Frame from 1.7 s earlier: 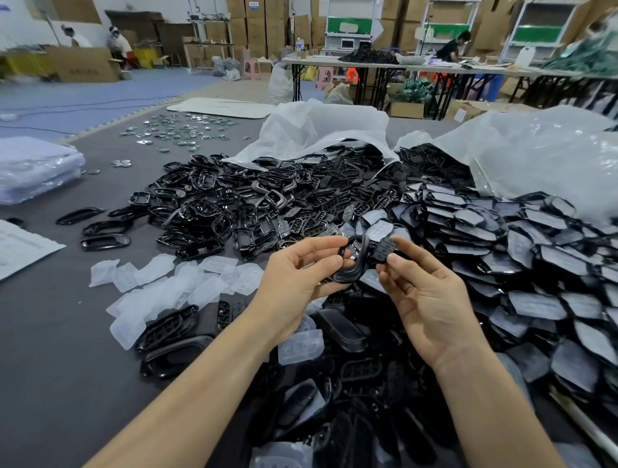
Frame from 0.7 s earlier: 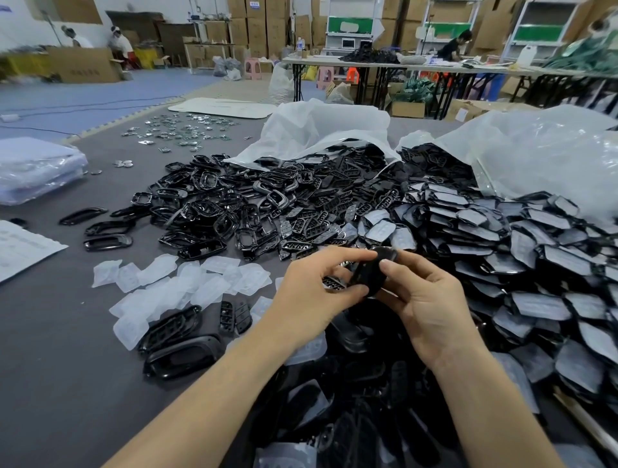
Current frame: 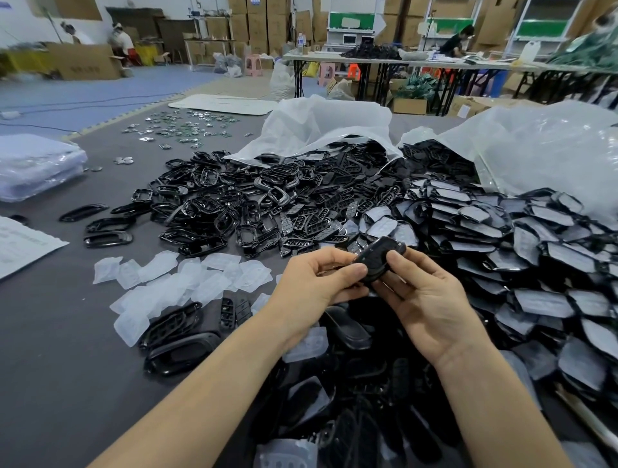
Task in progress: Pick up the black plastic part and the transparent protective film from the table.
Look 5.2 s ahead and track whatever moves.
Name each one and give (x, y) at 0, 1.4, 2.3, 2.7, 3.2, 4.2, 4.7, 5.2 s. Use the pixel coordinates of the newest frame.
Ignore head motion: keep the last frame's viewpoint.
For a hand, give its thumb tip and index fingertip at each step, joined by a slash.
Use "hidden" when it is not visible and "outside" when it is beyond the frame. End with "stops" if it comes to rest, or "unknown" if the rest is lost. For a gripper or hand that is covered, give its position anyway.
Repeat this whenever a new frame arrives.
black plastic key fob shell: (379, 258) (388, 257) (247, 218) (292, 235) (286, 252) (339, 247) (327, 249) (338, 256)
black button insert: (379, 257) hidden (247, 216) (292, 234) (286, 251) (339, 246) (327, 247) (339, 255)
transparent protective film: hidden hidden hidden (309, 288) (321, 284) (373, 265) (394, 246) (382, 261)
left hand: (363, 270)/(366, 266) (363, 271)/(382, 261) (245, 216)/(255, 210) (288, 232)/(299, 225) (284, 251)/(293, 245) (342, 241)/(352, 235) (329, 244)/(339, 239) (337, 257)/(352, 247)
right hand: (386, 257)/(389, 249) (390, 259)/(389, 237) (299, 300)/(283, 272) (309, 295)/(301, 280) (333, 278)/(325, 259) (365, 262)/(368, 257) (407, 242)/(399, 233) (389, 239)/(383, 228)

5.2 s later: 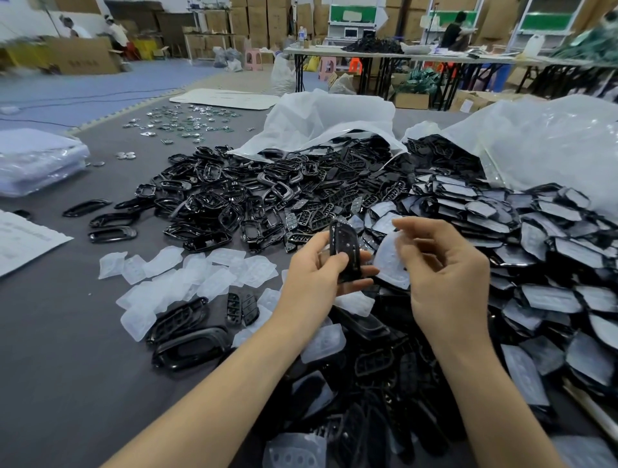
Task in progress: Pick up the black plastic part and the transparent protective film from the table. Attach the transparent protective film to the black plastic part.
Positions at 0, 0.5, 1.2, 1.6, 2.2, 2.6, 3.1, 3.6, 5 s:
black plastic key fob shell: (345, 251) (365, 255) (365, 248) (371, 258) (376, 263) (374, 262) (368, 258) (375, 254) (382, 270)
transparent protective film: (390, 257) (385, 261) (373, 268) (371, 261) (377, 265) (375, 264) (369, 259) (374, 260) (382, 271)
left hand: (343, 252)/(359, 242) (365, 265)/(386, 244) (371, 263)/(383, 245) (371, 262)/(388, 254) (371, 273)/(395, 255) (371, 270)/(396, 244) (369, 258)/(382, 249) (365, 260)/(378, 225) (371, 264)/(386, 266)
right hand: (397, 234)/(391, 223) (385, 242)/(388, 241) (377, 251)/(387, 229) (377, 248)/(385, 245) (380, 249)/(391, 246) (379, 249)/(381, 233) (385, 250)/(386, 247) (385, 244)/(389, 244) (388, 261)/(404, 266)

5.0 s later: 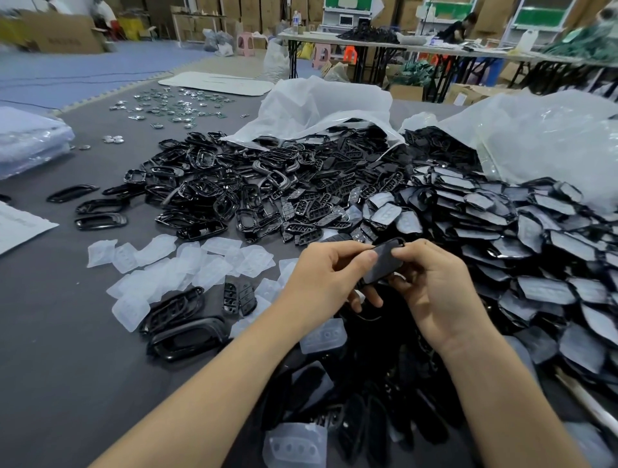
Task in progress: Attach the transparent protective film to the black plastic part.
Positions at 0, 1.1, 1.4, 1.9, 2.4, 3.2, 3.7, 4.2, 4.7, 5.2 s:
black plastic key fob shell: (382, 261) (377, 263) (380, 265) (373, 254) (380, 255) (375, 257) (386, 257) (376, 243) stops
left hand: (372, 255)/(387, 257) (365, 254)/(382, 257) (364, 257)/(385, 259) (355, 245)/(378, 260) (367, 249)/(377, 248) (370, 261)/(381, 246) (379, 272)/(391, 253) (355, 231)/(372, 237) (350, 224)/(376, 239) (349, 230)/(370, 233)
right hand: (389, 251)/(405, 256) (383, 247)/(379, 244) (385, 248)/(383, 243) (386, 240)/(382, 237) (391, 237)/(386, 235) (389, 242)/(382, 240) (398, 246)/(394, 241) (400, 240)/(397, 236) (401, 237)/(403, 233) (399, 231)/(403, 229)

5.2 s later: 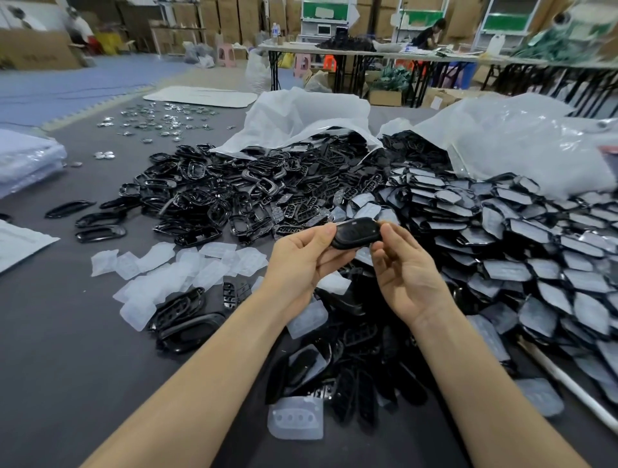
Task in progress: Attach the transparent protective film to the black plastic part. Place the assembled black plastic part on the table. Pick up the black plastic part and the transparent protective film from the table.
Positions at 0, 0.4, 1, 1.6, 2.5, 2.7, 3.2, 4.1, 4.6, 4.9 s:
black plastic key fob shell: (355, 233) (366, 225) (407, 263) (423, 271) (432, 275) stops
transparent protective film: hidden hidden (409, 261) (421, 274) (433, 274) stops
black plastic key fob shell: hidden hidden hidden hidden (259, 230) (316, 214) (347, 233) (360, 254) (361, 253) (358, 234)
black button insert: hidden hidden hidden hidden (363, 243) (362, 233) (381, 248) (378, 247) (370, 249) (385, 243)
left hand: (334, 227)/(352, 229) (341, 225)/(347, 215) (336, 245)/(353, 229) (297, 248)/(303, 250) (269, 228)/(266, 216) (303, 206)/(315, 200) (332, 220)/(342, 222) (353, 238)/(360, 234) (350, 237)/(359, 235) (351, 236)/(346, 239)
right hand: (377, 226)/(381, 224) (390, 223)/(395, 217) (409, 243)/(411, 238) (415, 250)/(410, 247) (355, 247)/(354, 240) (354, 240)/(356, 221) (380, 245)/(377, 239) (379, 246)/(382, 242) (373, 253)/(374, 244) (390, 242)/(389, 231)

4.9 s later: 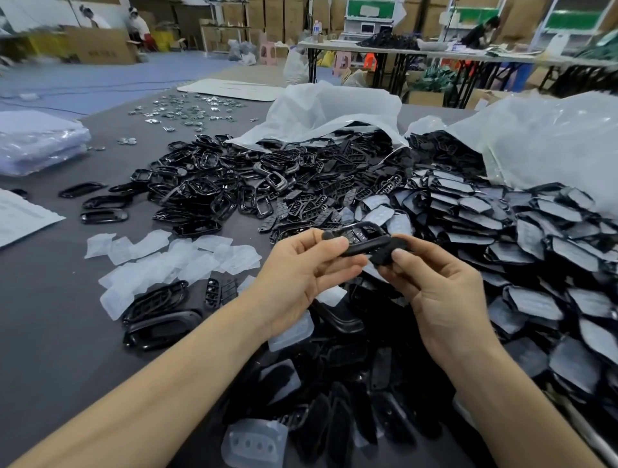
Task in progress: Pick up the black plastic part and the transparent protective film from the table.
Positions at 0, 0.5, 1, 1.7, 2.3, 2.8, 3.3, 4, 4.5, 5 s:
black plastic key fob shell: (355, 239) (362, 245) (369, 260) (361, 258) (372, 259) (306, 221) (302, 230) (311, 237) (308, 244) (316, 233)
black button insert: (387, 252) (365, 243) (370, 262) (361, 258) (374, 256) (306, 219) (303, 229) (313, 236) (311, 243) (318, 232)
transparent protective film: (331, 295) (331, 295) (331, 295) (331, 295) (331, 295) (331, 295) (320, 289) (324, 298) (327, 304) (322, 303)
left hand: (347, 240)/(342, 244) (353, 253)/(348, 259) (357, 269)/(365, 257) (341, 248)/(355, 246) (336, 257)/(363, 261) (306, 227)/(315, 208) (299, 230)/(310, 214) (310, 238)/(323, 222) (308, 245)/(320, 230) (315, 232)/(328, 215)
right hand: (394, 252)/(393, 238) (392, 245)/(372, 244) (375, 270)/(383, 254) (373, 272)/(371, 254) (387, 262)/(395, 267) (385, 261)/(370, 232) (329, 297)/(327, 294) (330, 291)/(326, 285) (331, 293)/(325, 287) (337, 302)/(324, 298)

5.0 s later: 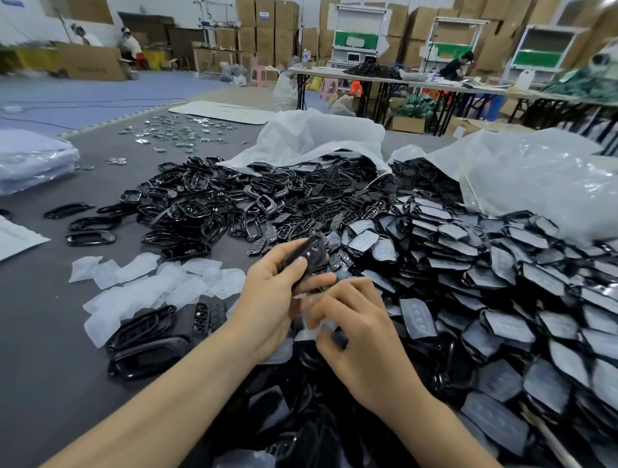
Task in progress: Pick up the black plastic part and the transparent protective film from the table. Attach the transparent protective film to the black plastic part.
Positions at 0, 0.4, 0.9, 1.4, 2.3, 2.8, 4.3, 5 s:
black plastic key fob shell: (304, 259) (307, 261) (318, 275) (323, 280) (344, 289) (354, 294) (357, 302) (357, 300)
black button insert: (306, 258) (309, 260) (320, 273) (325, 279) hidden hidden hidden hidden
transparent protective film: (310, 328) (346, 286) (376, 269) (368, 275) (348, 292) (355, 299) stops
left hand: (303, 257)/(316, 241) (308, 261)/(318, 242) (316, 276)/(331, 256) (318, 296)/(339, 267) (363, 296)/(368, 262) (360, 306)/(379, 278) (348, 289)/(357, 292) (348, 288)/(358, 289)
right hand: (324, 327)/(312, 324) (347, 288)/(351, 285) (386, 268)/(386, 271) (383, 270)/(385, 264) (364, 283)/(367, 281) (366, 290)/(382, 286) (367, 299)/(370, 290) (364, 288)/(364, 288)

